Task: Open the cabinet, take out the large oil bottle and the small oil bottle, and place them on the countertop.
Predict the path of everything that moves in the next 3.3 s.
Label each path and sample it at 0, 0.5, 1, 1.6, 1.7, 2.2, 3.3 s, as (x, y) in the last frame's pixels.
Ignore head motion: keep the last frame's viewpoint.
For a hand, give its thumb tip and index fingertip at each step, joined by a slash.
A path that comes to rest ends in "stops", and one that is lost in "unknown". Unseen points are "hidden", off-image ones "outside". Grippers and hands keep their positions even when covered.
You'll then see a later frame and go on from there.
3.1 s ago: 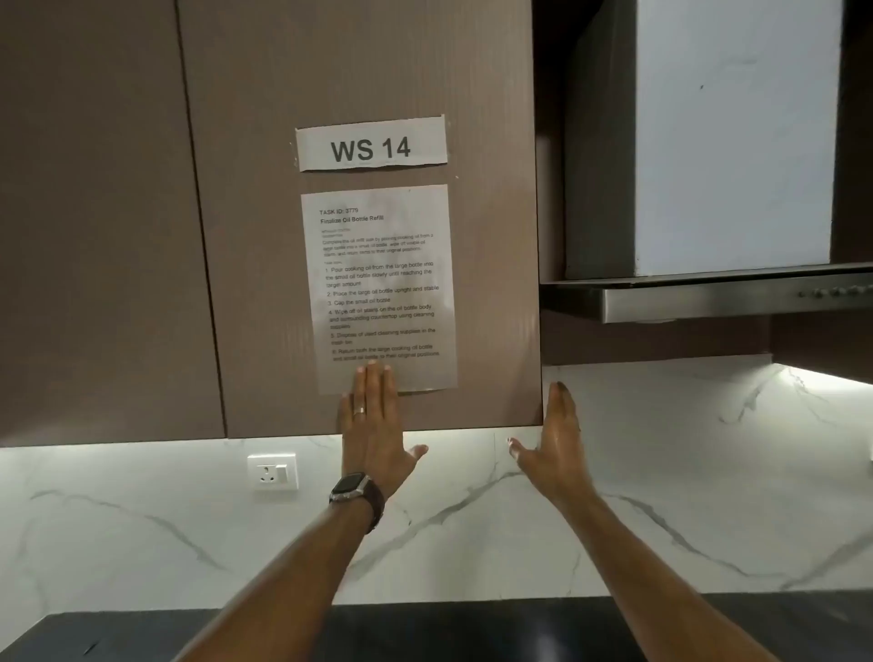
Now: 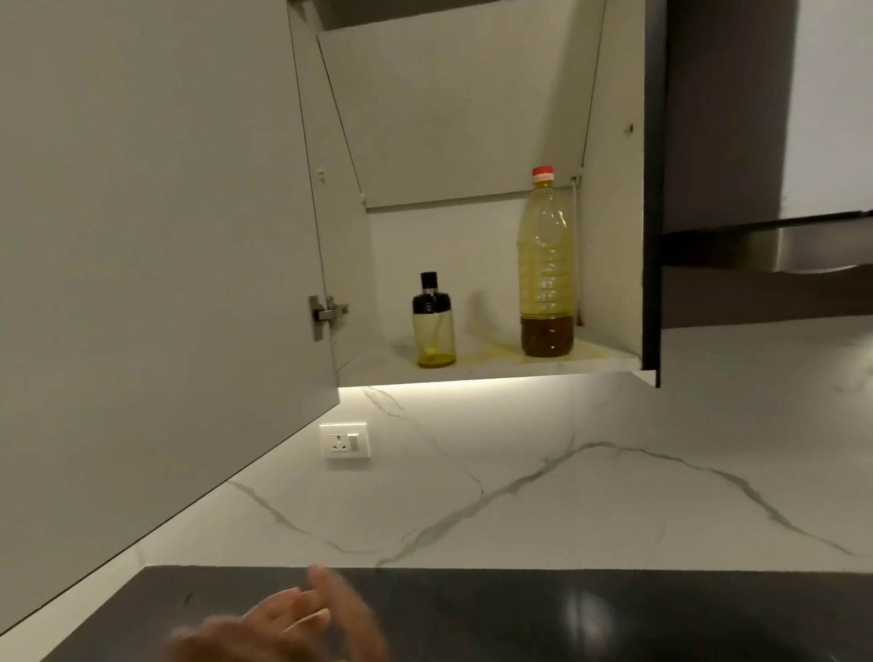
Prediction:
large clear plastic oil bottle: (546, 270) (546, 270) (546, 269) (555, 267) (568, 280) (591, 534) outside
small glass oil bottle: (434, 332) (434, 332) (435, 331) (444, 341) (445, 365) (436, 607) outside
red bottle cap: (543, 172) (543, 172) (542, 173) (554, 154) (571, 155) (589, 406) outside
black dispenser cap: (430, 291) (430, 291) (431, 291) (438, 294) (439, 314) (429, 553) outside

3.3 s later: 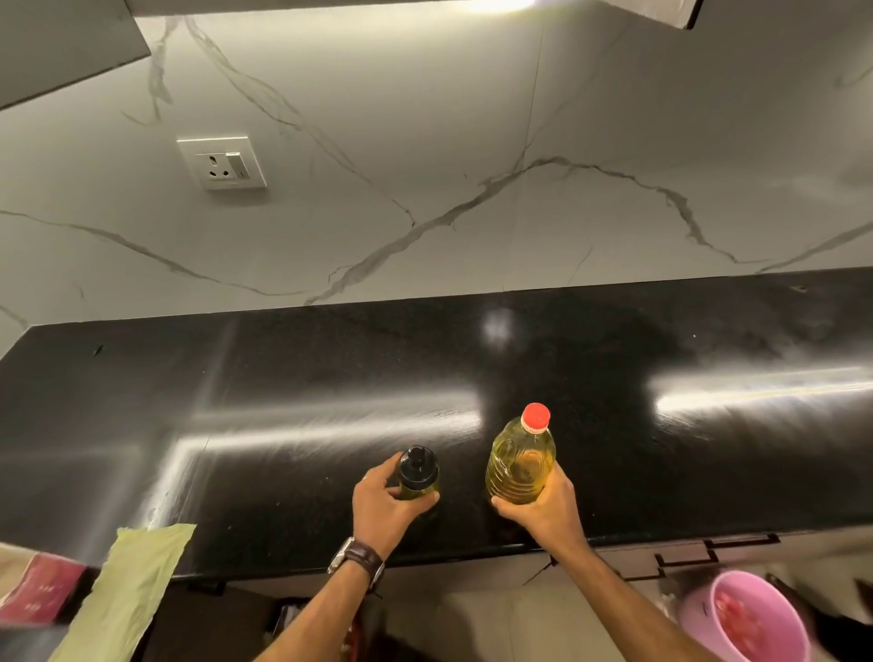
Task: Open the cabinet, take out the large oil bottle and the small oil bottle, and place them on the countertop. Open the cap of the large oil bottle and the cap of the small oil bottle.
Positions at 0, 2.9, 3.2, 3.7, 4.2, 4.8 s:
brown cabinet door with paper signs: (57, 41) hidden outside outside outside outside
left hand: (435, 499)/(413, 456) (325, 333)/(209, 73) (390, 193)/(341, 2) (398, 148)/outside (403, 141)/outside (508, 384)/(476, 325)

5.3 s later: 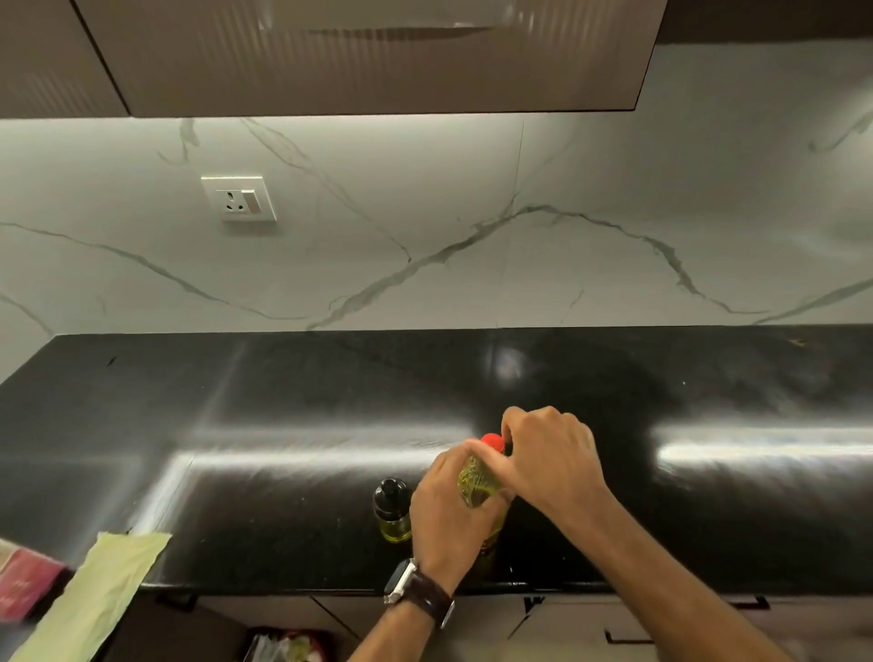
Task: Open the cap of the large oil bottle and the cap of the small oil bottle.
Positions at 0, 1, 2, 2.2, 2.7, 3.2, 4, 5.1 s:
red bottle cap: (492, 442) (495, 450) (620, 494) (626, 517) stops
black dispenser cap: (391, 494) (391, 494) (391, 494) (391, 494) (391, 494) (391, 494) (416, 569) hidden
left hand: (517, 490)/(487, 449) (512, 478)/(486, 435) (509, 483)/(482, 434) (508, 485)/(480, 437) (458, 527)/(435, 493) (403, 551)/(370, 504) (401, 522)/(380, 482) (402, 533)/(381, 488)
right hand: (462, 440)/(505, 439) (486, 468)/(453, 433) (608, 510)/(626, 497) (618, 534)/(632, 518) (600, 552)/(623, 539) (386, 548)/(402, 518) (399, 574)/(419, 557) (500, 544)/(538, 496)

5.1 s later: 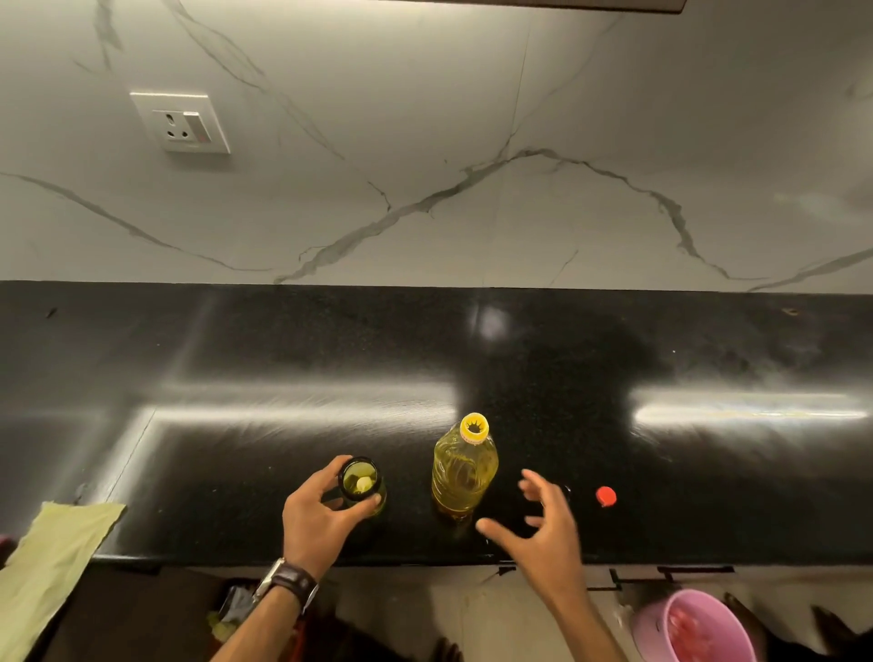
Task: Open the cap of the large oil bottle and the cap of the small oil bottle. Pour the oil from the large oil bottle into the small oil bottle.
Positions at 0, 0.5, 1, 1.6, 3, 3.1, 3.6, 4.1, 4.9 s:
large clear plastic oil bottle: (464, 468) (466, 463) (454, 512) (437, 511) (467, 485) (469, 485) (472, 484) (474, 480) (473, 475)
right hand: (478, 523)/(520, 471) (425, 485)/(462, 446) (423, 564)/(443, 492) (428, 572)/(435, 494) (463, 529)/(463, 451) (463, 528)/(463, 450) (467, 520)/(464, 446) (469, 515)/(462, 441) (466, 502)/(461, 437)

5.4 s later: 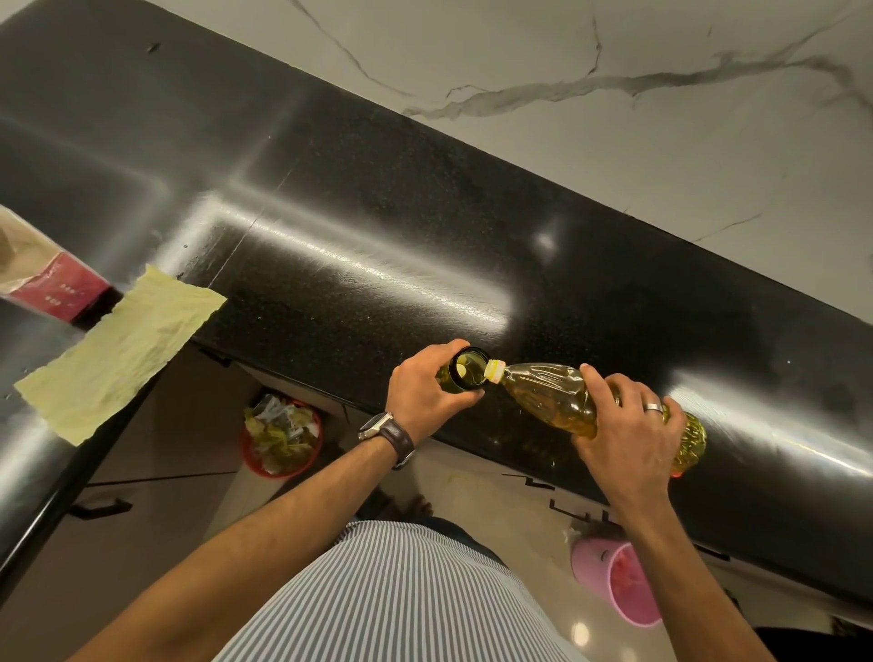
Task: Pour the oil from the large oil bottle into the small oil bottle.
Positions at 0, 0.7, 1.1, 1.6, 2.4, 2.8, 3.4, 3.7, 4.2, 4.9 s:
right hand: (573, 430)/(595, 370) (577, 424)/(598, 366) (575, 423)/(598, 365) (576, 422)/(598, 364) (576, 420)/(599, 361) (579, 423)/(597, 362) (582, 417)/(598, 360) (579, 417)/(599, 360) stops

